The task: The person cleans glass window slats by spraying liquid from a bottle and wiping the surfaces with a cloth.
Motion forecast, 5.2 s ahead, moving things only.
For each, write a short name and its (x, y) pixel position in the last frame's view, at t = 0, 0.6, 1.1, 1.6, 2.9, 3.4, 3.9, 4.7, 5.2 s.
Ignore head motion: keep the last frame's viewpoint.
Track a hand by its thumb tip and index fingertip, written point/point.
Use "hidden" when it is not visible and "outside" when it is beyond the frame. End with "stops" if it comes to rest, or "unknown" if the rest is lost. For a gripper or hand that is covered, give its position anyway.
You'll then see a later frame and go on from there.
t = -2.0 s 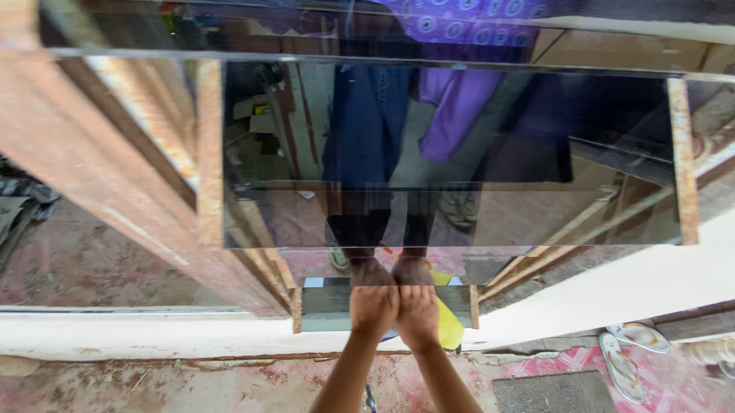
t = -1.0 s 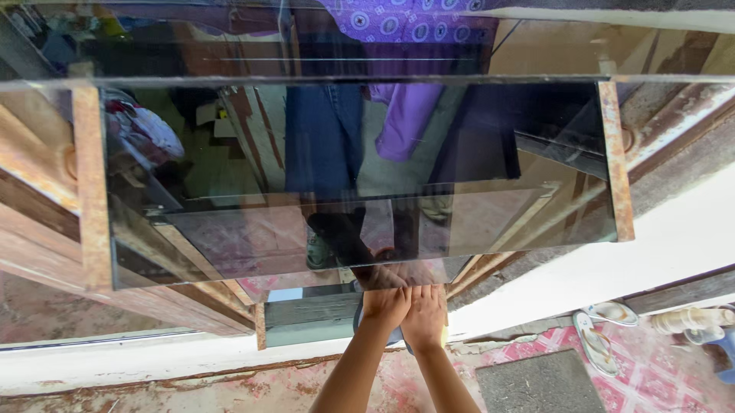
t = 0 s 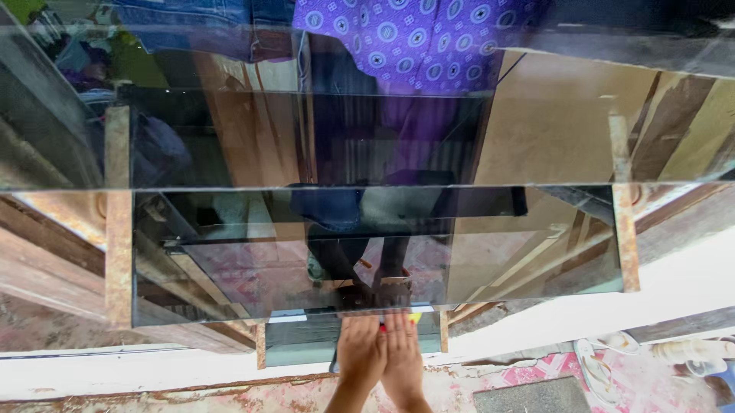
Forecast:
yellow and grey cloth: (385, 342) (369, 329) (274, 340) outside outside outside (336, 406) outside outside
left hand: (384, 326)/(373, 305) (365, 321)/(356, 329) (267, 367)/(254, 338) outside/(260, 403) outside outside outside/(321, 409) outside outside
right hand: (387, 342)/(386, 314) (363, 325)/(373, 299) (268, 366)/(267, 340) outside outside outside outside outside outside

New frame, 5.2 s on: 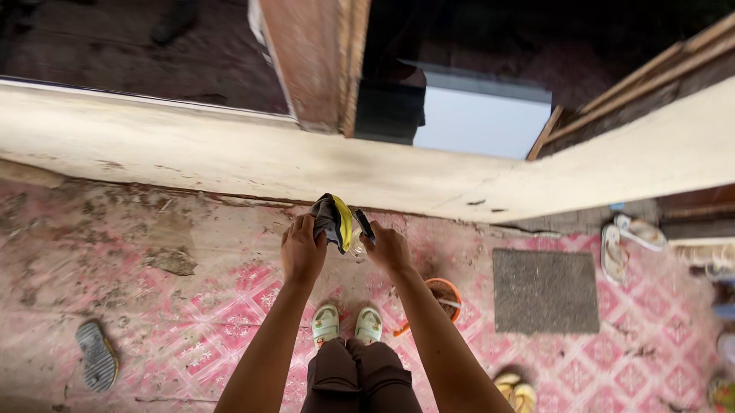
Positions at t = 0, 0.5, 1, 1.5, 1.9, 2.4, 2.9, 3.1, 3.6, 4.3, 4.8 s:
yellow and grey cloth: (333, 221) (238, 220) (144, 233) outside outside outside outside outside outside outside outside
clear spray bottle with black trigger: (362, 233) (279, 216) (188, 226) (48, 207) outside outside outside outside outside outside outside
left hand: (322, 232)/(315, 224) (225, 222)/(212, 215) (120, 233)/(108, 231) outside outside outside outside outside outside outside outside
right hand: (364, 239)/(371, 232) (283, 211)/(293, 203) (195, 213)/(207, 205) (65, 188)/(91, 185) outside outside outside outside outside outside outside

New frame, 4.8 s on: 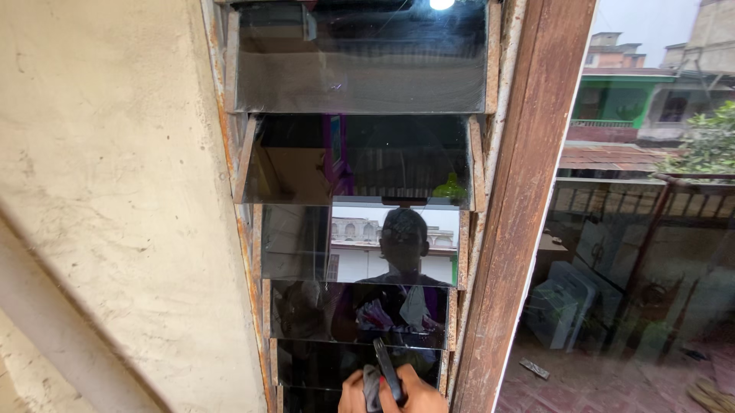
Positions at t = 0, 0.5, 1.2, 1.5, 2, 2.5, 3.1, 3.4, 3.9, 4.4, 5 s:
yellow and grey cloth: (371, 390) (332, 334) (291, 241) (293, 246) (292, 240) (290, 245) (289, 233) (294, 193) (262, 146) (221, 100) (229, 110)
clear spray bottle with black trigger: (388, 379) (346, 319) (313, 250) (319, 251) (319, 247) (315, 253) (321, 221) (327, 189) (302, 182) (383, 158) (395, 133)
left hand: (386, 384)/(362, 359) (360, 341)/(340, 306) (321, 238)/(302, 208) (324, 243)/(307, 213) (324, 236)/(307, 208) (321, 241)/(304, 212) (326, 193)/(307, 169) (335, 165)/(305, 131) (235, 114)/(230, 88) (195, 60)/(185, 29) (192, 64)/(185, 35)
right hand: (385, 380)/(394, 378) (332, 322)/(353, 315) (327, 138)/(360, 86) (324, 146)/(360, 94) (326, 147)/(362, 97) (329, 149)/(360, 99) (340, 169)/(330, 149) (294, 124)/(308, 116) (273, 94)/(292, 92) (368, 64)/(365, 79) (388, 31)/(383, 45)

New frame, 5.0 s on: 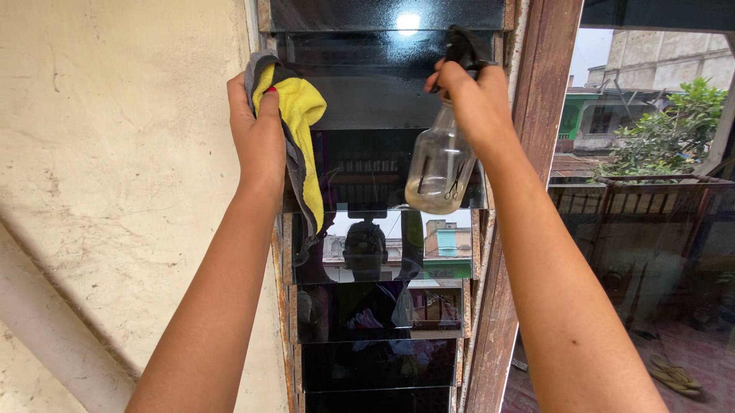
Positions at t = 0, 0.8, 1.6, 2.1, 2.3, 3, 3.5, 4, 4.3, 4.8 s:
yellow and grey cloth: (295, 132) (294, 139) (294, 170) (302, 200) (299, 229) (317, 381) outside outside outside outside
clear spray bottle with black trigger: (443, 149) (423, 227) (411, 394) outside outside outside outside outside outside outside
left hand: (270, 94)/(263, 70) (267, 105)/(258, 81) (269, 134)/(262, 112) (278, 172)/(273, 150) (277, 205)/(273, 184) (304, 361)/(303, 345) outside/(295, 408) outside outside outside
right hand: (443, 70)/(434, 79) (433, 167)/(432, 159) (424, 361)/(429, 345) outside/(409, 400) outside outside outside outside outside outside

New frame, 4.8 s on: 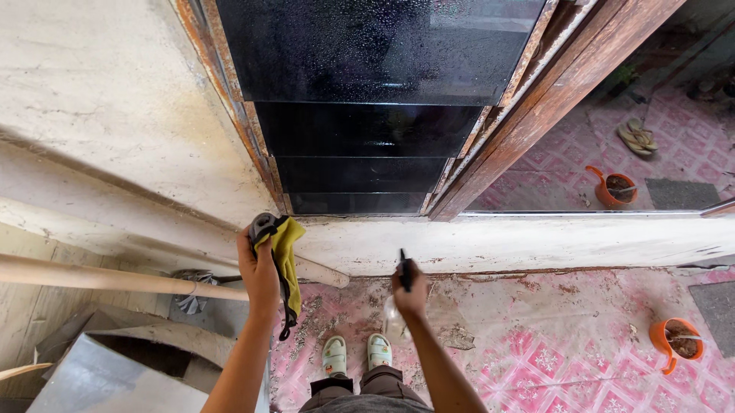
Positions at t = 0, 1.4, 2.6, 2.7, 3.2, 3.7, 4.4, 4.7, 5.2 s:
yellow and grey cloth: (281, 257) (282, 271) (288, 134) (299, 138) (286, 117) (340, 96) (380, 26) (369, 9) outside
clear spray bottle with black trigger: (397, 301) (412, 293) (471, 196) (499, 191) hidden hidden hidden outside (507, 122)
left hand: (267, 237)/(263, 224) (271, 249)/(271, 239) (263, 110)/(257, 70) (276, 108)/(270, 62) (257, 47)/outside (287, 2)/outside outside outside outside
right hand: (396, 270)/(393, 270) (422, 269)/(421, 258) (519, 122)/(520, 86) (551, 102)/(553, 72) unknown

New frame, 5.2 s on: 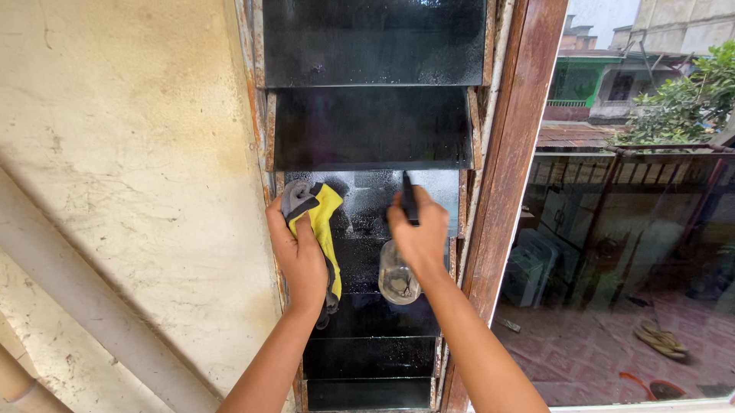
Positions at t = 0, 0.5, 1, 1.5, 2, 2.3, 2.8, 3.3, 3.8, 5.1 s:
yellow and grey cloth: (318, 229) (314, 249) (308, 278) (306, 310) (308, 364) (314, 397) outside outside outside outside
clear spray bottle with black trigger: (400, 262) (379, 336) (404, 399) outside outside outside outside outside outside outside
left hand: (303, 214)/(296, 192) (297, 232)/(291, 215) (293, 263)/(286, 245) (292, 298)/(285, 281) (295, 351)/(291, 337) (300, 380)/(296, 369) (320, 412)/(316, 402) outside outside outside
right hand: (396, 209)/(397, 205) (357, 299)/(361, 289) (404, 359)/(406, 347) outside/(399, 408) outside outside outside outside outside outside

